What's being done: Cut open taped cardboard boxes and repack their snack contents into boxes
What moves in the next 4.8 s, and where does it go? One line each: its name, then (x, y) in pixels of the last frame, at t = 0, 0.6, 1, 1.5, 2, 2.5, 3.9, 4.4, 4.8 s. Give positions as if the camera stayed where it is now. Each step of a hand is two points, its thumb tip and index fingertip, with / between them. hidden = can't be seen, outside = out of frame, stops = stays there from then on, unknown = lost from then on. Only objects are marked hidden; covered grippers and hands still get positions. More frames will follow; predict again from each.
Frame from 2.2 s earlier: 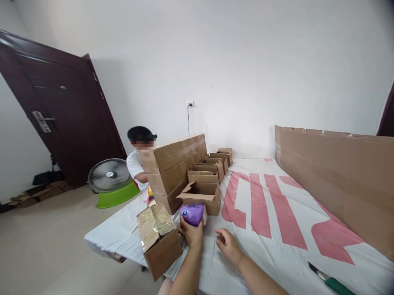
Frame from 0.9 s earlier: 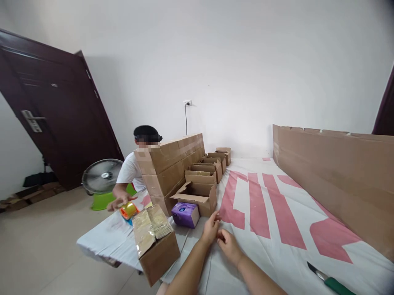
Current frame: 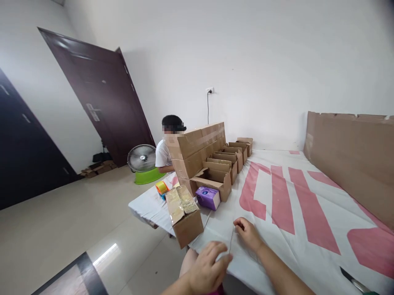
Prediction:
small taped cardboard box: (184, 215) (218, 230) (246, 242) (303, 271) (302, 272) (304, 273) stops
green utility knife: (360, 285) (360, 285) (360, 285) (360, 285) (360, 285) outside (262, 234) (255, 233) (275, 244)
right hand: (237, 226)/(234, 225) (235, 224)/(235, 226) (262, 209)/(256, 215) (349, 259)/(321, 247) (358, 264)/(331, 254) (372, 294)/(367, 277) (302, 241)/(278, 225) (279, 244)/(262, 230) (299, 252)/(281, 244)

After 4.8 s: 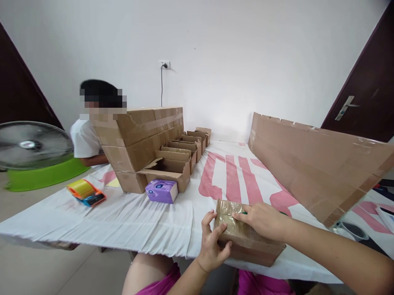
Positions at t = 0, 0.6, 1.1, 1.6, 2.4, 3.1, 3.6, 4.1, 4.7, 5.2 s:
small taped cardboard box: (247, 234) (248, 231) (249, 230) (249, 231) (250, 230) (248, 229) (249, 228) (247, 225) stops
green utility knife: (245, 214) (257, 215) (257, 219) (256, 219) (263, 221) (296, 214) (300, 216) (298, 228) (295, 242) (295, 242)
left hand: (225, 239)/(226, 226) (225, 238)/(226, 226) (225, 238)/(226, 226) (225, 237)/(226, 226) (225, 236)/(226, 225) (224, 235)/(226, 224) (225, 234)/(226, 223) (226, 237)/(225, 221) (216, 226)/(216, 217) (217, 219)/(212, 221)
right hand: (248, 219)/(235, 217) (268, 217)/(249, 214) (265, 218)/(249, 220) (263, 219)/(249, 220) (268, 219)/(255, 220) (274, 219)/(260, 221) (299, 214)/(283, 210) (272, 231)/(265, 225) (278, 240)/(275, 234) (276, 242)/(274, 240)

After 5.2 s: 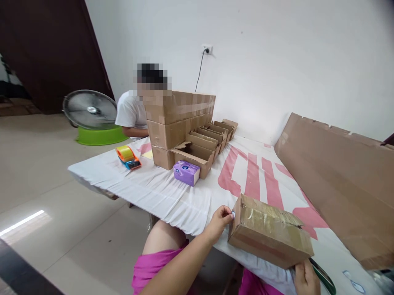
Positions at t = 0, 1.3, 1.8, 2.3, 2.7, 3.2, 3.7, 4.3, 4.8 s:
small taped cardboard box: (268, 232) (268, 229) (268, 229) (268, 229) (268, 229) (272, 238) (272, 245) (272, 243) (269, 241)
small blue-edged sticker: (233, 215) (263, 289) outside hidden hidden hidden hidden hidden hidden
right hand: (297, 260)/(292, 256) (267, 289)/(266, 294) outside (335, 271)/(332, 262) (316, 260)/(312, 241) (302, 264)/(301, 245) (317, 273)/(292, 251) (316, 249)/(301, 243) (316, 251)/(296, 235)

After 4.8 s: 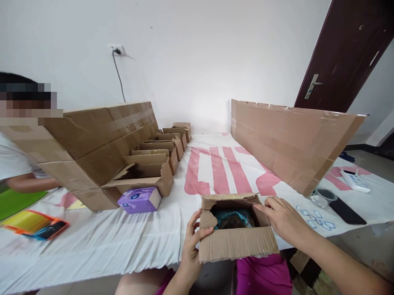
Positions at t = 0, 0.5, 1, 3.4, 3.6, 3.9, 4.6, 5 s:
small taped cardboard box: (235, 226) (235, 225) (234, 224) (154, 222) stops
colorful snack packet: (233, 220) (233, 220) (233, 220) (236, 223) (236, 224) (234, 226) (239, 227) (240, 220)
right hand: (270, 210)/(255, 207) (266, 208)/(259, 196) (251, 212)/(246, 188) (251, 229)/(252, 217) (251, 231)/(253, 215) (252, 238)/(248, 221) (260, 210)/(253, 215) (262, 209)/(253, 209)

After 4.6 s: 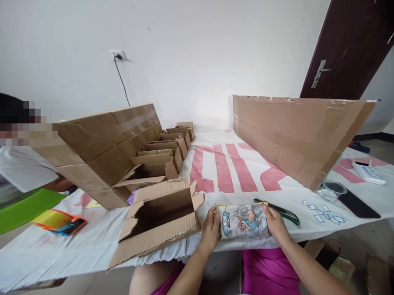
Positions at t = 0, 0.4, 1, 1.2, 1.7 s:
colorful snack packet: (243, 221) (244, 214) (239, 214) (237, 212) (231, 175)
left hand: (218, 213)/(217, 206) (228, 225)/(217, 202) (222, 221)/(215, 205) (218, 218)/(213, 205) (221, 178)/(216, 174)
right hand: (264, 205)/(258, 210) (266, 204)/(257, 204) (253, 214)/(255, 205) (251, 224)/(251, 212) (239, 180)/(240, 175)

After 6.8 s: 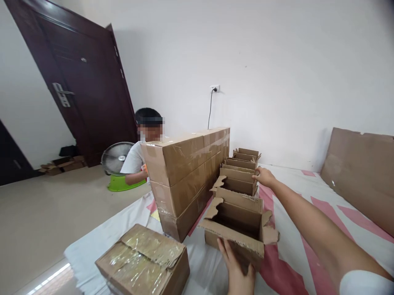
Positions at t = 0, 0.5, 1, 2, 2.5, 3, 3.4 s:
small taped cardboard box: (237, 225) (231, 207) stops
colorful snack packet: hidden hidden outside (239, 284) (239, 284) (237, 275) (235, 268)
wide taped cardboard box: (145, 264) (145, 264) (145, 264) (142, 283) outside outside outside
left hand: (247, 267)/(225, 238) (242, 230)/(223, 216) outside (104, 280)/(105, 261) outside unknown
right hand: (253, 175)/(255, 171) outside outside outside unknown

